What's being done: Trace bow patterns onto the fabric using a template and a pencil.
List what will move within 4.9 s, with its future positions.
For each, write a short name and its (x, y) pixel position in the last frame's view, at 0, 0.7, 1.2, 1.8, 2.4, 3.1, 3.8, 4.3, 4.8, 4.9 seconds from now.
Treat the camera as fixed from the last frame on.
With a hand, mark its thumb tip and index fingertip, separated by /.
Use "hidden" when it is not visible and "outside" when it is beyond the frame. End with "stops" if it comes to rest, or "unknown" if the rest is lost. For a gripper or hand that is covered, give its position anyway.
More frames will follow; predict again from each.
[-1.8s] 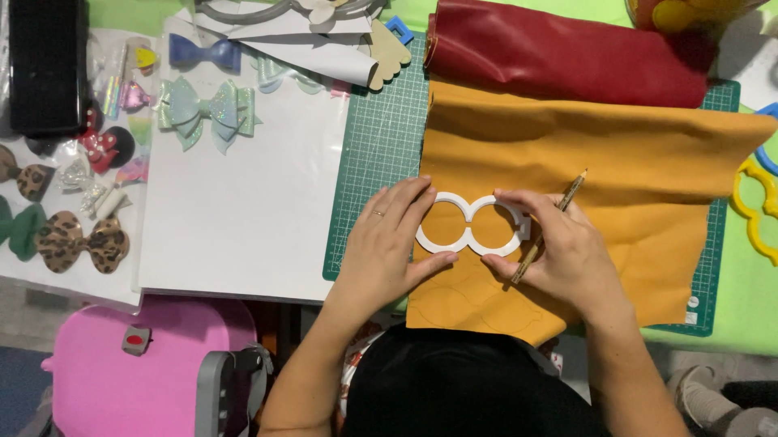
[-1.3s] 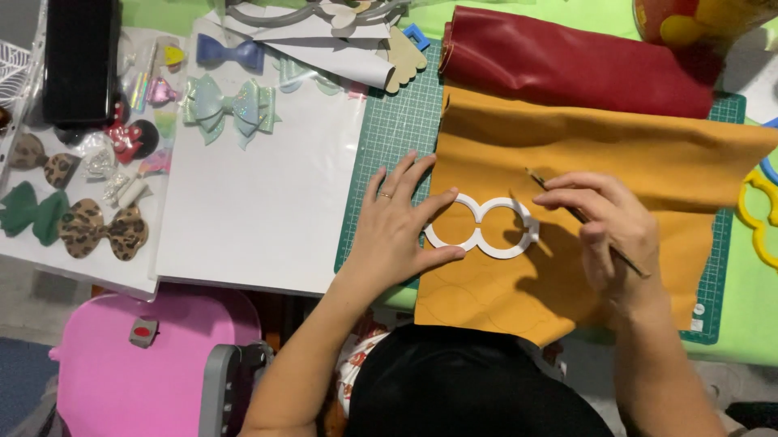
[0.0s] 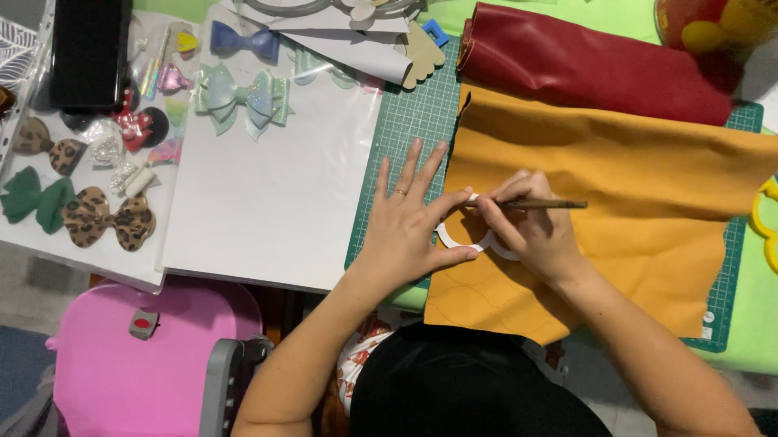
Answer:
brown pencil: (526, 204) (544, 253) (554, 238) (505, 241) (514, 232) (516, 192) (517, 172) (503, 192) stops
left hand: (480, 252)/(470, 197) (481, 253)/(471, 195) (480, 253)/(471, 195) (473, 249)/(470, 196) (461, 247)/(471, 196) (478, 255)/(471, 194) stops
right hand: (482, 203)/(499, 199) (511, 227)/(530, 232) (513, 222)/(533, 223) (463, 216)/(480, 228) (465, 226)/(488, 227) (484, 211)/(504, 199) (487, 196)/(500, 188) (465, 214)/(482, 207) (459, 208)/(474, 202) (457, 209)/(474, 202)

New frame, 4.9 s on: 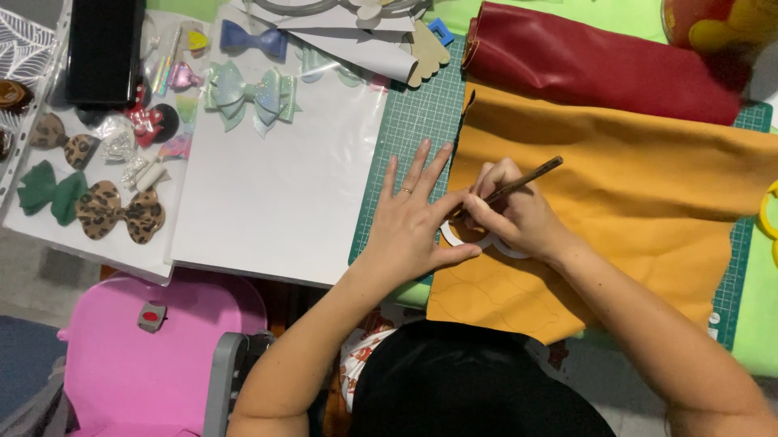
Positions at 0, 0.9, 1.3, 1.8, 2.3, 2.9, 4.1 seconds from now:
brown pencil: (506, 189) (581, 190) (570, 194) (584, 199) (602, 249) (608, 230) (566, 239)
right hand: (465, 204)/(482, 198) (538, 188)/(556, 189) (526, 192)/(545, 193) (531, 191)/(558, 193) (561, 220)/(582, 234) (564, 211)/(587, 221) (519, 220)/(541, 230)

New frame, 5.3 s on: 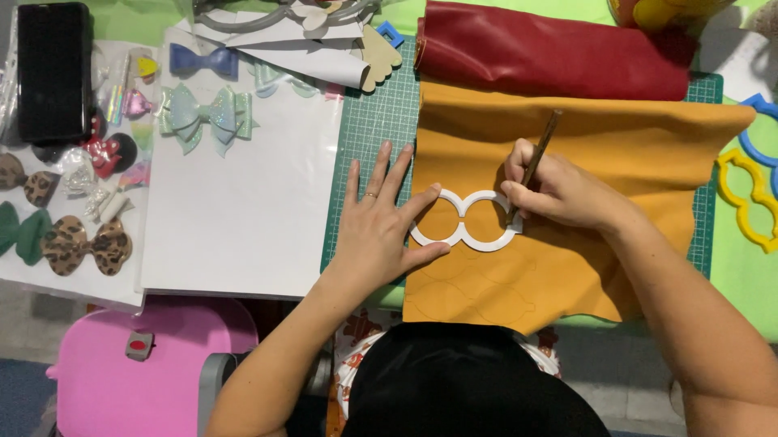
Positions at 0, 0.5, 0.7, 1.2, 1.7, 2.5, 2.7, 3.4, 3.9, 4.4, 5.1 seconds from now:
white plastic bow template: (462, 220) (461, 219) (460, 220) (461, 222) (442, 250) (636, 245) (639, 221) (702, 123) stops
brown pencil: (532, 166) (531, 183) (507, 205) (523, 196) (632, 241) (672, 277) (678, 248) (647, 208) (622, 257) (613, 254) (612, 256)
mustard yellow fabric sheet: (553, 200) (553, 200) (553, 200) (553, 200) (553, 200) (549, 221) (551, 224) (605, 178) (602, 162) stops
left hand: (452, 250)/(437, 192) (452, 250)/(436, 192) (452, 250)/(436, 192) (450, 252)/(435, 194) (434, 284)/(410, 226) (390, 289)/(444, 273) (429, 307)/(472, 293) (543, 297)/(571, 269) (512, 329)/(544, 251) (514, 320)/(546, 246) (511, 321)/(544, 248)
right hand: (498, 195)/(514, 189) (499, 204)/(513, 196) (476, 221)/(495, 214) (482, 195)/(502, 198) (606, 206)/(582, 197) (611, 262)/(661, 222) (613, 242)/(657, 194) (604, 203)/(610, 201) (570, 225)/(584, 234) (561, 222)/(577, 232) (566, 219)/(578, 232)

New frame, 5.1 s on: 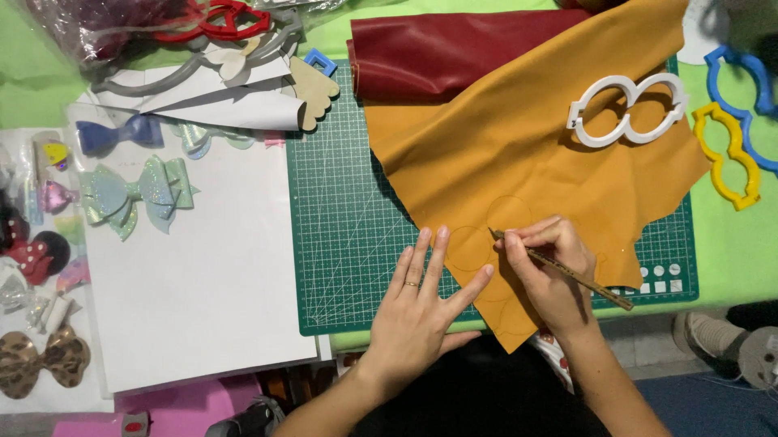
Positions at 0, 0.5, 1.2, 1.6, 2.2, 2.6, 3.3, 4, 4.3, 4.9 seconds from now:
brown pencil: (560, 267) (568, 270) (564, 271) (580, 268) (532, 282) (525, 285) (535, 289) (531, 289) (572, 262) (612, 210)
left hand: (481, 340)/(494, 267) (481, 337)/(493, 265) (482, 336)/(494, 265) (478, 340)/(485, 273) (464, 334)/(479, 269) (457, 329)/(476, 272) (458, 331)/(471, 279) (455, 330)/(472, 276) (459, 331)/(471, 281) (461, 331)/(476, 276)
right hand: (510, 235)/(524, 246) (512, 243)/(528, 251) (512, 239)/(526, 249) (526, 234)/(543, 242) (476, 255)/(490, 265) (470, 257)/(486, 267) (478, 262)/(495, 273) (474, 261)/(491, 272) (516, 233)/(529, 236) (551, 188)/(569, 196)

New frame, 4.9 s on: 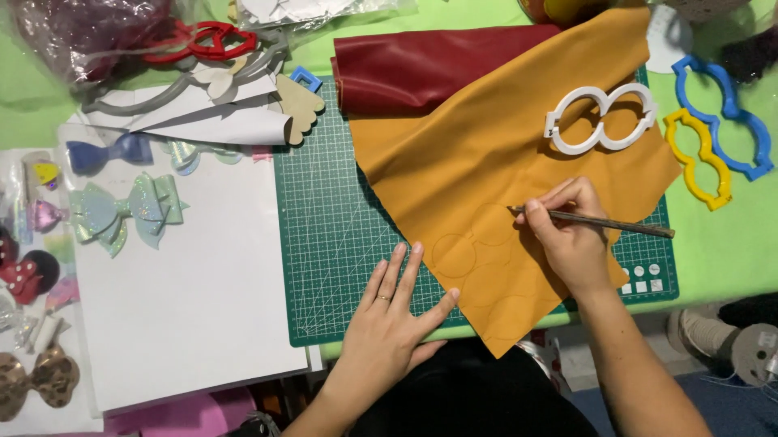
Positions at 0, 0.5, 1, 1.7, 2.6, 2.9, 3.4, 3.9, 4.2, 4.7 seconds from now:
white plastic bow template: (601, 119) (601, 119) (601, 119) (601, 119) (581, 130) (579, 173) (526, 193) (399, 213) (399, 228) (398, 229)
brown pencil: (590, 221) (581, 225) (592, 220) (587, 225) (621, 151) (616, 201) (580, 228) (452, 219) (451, 230) (465, 226)
mustard yellow fabric sheet: (513, 180) (513, 180) (513, 180) (513, 180) (501, 197) (492, 230) (480, 236) (482, 217) stops
left hand: (449, 343)/(461, 288) (447, 339)/(460, 288) (449, 340)/(461, 287) (449, 339)/(463, 287) (442, 321)/(458, 319) (376, 329)/(401, 342) (376, 267)/(407, 245) (369, 282)/(360, 263) (398, 270)/(368, 204) (386, 269)/(361, 206)
right hand: (531, 201)/(548, 208) (525, 201)/(542, 211) (538, 198)/(552, 207) (532, 200)/(549, 214) (582, 166)/(613, 78) (583, 204)/(600, 143) (523, 233)/(550, 158) (407, 240)/(416, 183) (408, 259)/(406, 195) (430, 256)/(416, 196)

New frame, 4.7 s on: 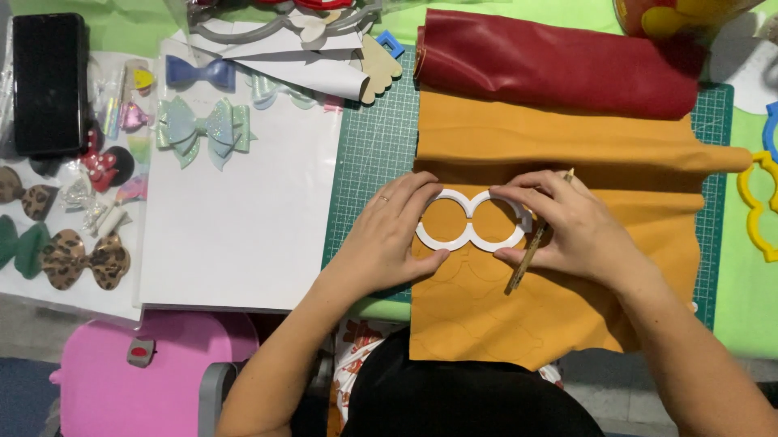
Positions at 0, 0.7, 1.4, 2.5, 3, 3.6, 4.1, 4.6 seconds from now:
brown pencil: (540, 232) (535, 230) (534, 230) (536, 228) (538, 227) (612, 239) (486, 183) (482, 187)
right hand: (495, 254)/(497, 191) (492, 248)/(494, 186) (489, 247)/(492, 185) (493, 248)/(495, 186) (494, 248)/(496, 185) (570, 213)/(522, 210) (432, 201)/(451, 194) (431, 202)/(450, 197)

